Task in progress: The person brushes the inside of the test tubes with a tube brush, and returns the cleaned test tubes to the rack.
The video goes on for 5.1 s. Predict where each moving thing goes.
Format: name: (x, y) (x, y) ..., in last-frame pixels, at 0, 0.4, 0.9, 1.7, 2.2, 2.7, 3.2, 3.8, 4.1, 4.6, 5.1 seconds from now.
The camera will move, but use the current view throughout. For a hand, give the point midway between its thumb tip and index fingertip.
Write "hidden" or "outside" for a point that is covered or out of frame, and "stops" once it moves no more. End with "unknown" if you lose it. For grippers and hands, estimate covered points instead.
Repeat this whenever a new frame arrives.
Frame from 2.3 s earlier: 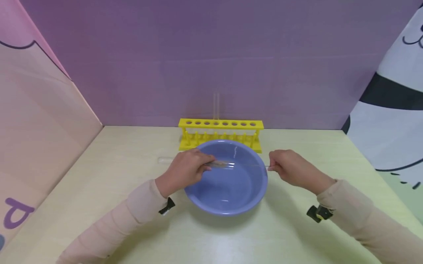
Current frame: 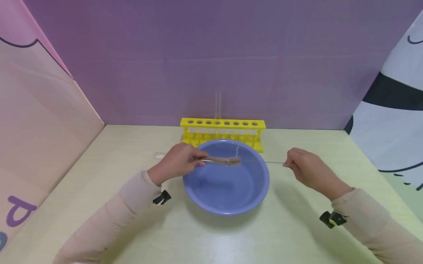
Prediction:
clear glass test tube: (192, 158) (191, 157) (189, 156) (185, 159) (180, 160) (180, 158) (180, 157) (180, 158) stops
wire tube brush with brown bristles: (238, 161) (239, 161) (240, 162) (244, 159) (245, 160) (247, 160) (248, 160) (252, 161) (259, 162) (269, 158) (266, 158)
left hand: (208, 161) (206, 162) (202, 160) (199, 162) (197, 163) (196, 161) (195, 161) (195, 163) (196, 164) (196, 162) (198, 161)
right hand: (288, 167) (288, 170) (288, 171) (294, 164) (295, 163) (298, 164) (299, 165) (300, 162) (312, 164) (321, 162) (318, 162)

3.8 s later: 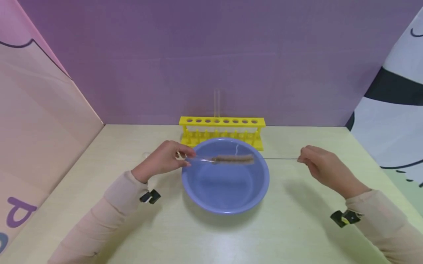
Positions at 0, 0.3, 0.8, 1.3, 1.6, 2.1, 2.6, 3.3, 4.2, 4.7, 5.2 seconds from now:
wire tube brush with brown bristles: (252, 159) (259, 160) (269, 156) (266, 156) (265, 156) (265, 155) (263, 156) (260, 158) (257, 159) (254, 160) (251, 160)
right hand: (301, 160) (313, 162) (322, 160) (319, 159) (318, 159) (317, 157) (315, 158) (312, 161) (306, 168) (303, 168) (301, 166)

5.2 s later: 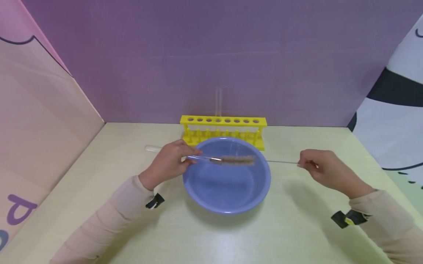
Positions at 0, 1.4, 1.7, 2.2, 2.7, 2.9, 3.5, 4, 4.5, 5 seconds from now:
clear glass test tube: (183, 155) (187, 161) (187, 160) (188, 160) (188, 160) stops
wire tube brush with brown bristles: (252, 160) (244, 161) (242, 161) (238, 163) (235, 163) (233, 163) (231, 164) (229, 163) (227, 164) (223, 164)
left hand: (199, 158) (205, 163) (206, 162) stops
right hand: (303, 167) (295, 162) (293, 164) (291, 169) (286, 172) (284, 174) (286, 174) (282, 171) (277, 169) (271, 171)

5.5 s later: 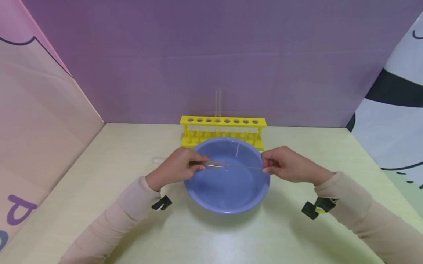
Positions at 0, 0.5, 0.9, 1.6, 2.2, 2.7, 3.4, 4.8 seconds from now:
wire tube brush with brown bristles: (218, 165) (215, 166) (212, 166) (210, 167) (206, 167) (205, 166) (202, 167) (201, 165)
right hand: (266, 173) (263, 174) (261, 173) (259, 170) (256, 169) (254, 170) (246, 174) (247, 171)

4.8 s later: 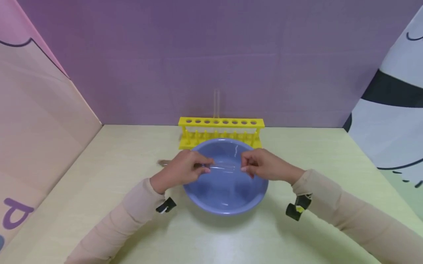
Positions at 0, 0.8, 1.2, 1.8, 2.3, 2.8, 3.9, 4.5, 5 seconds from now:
wire tube brush with brown bristles: (200, 166) (205, 167) (207, 168) (208, 166) (209, 167) (212, 168) (217, 171) (221, 171) (224, 171)
right hand: (245, 171) (249, 172) (254, 174) (253, 175) (260, 173) (263, 174) (266, 182) (273, 183) (276, 180)

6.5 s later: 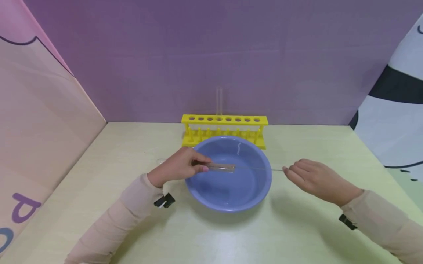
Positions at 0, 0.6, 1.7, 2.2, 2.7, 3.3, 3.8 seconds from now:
wire tube brush with brown bristles: (233, 168) (237, 167) (244, 167) (246, 167) (245, 165) (245, 166) (250, 164)
right hand: (291, 171) (291, 171) (301, 175) (302, 177) (293, 176) (296, 173) (300, 167)

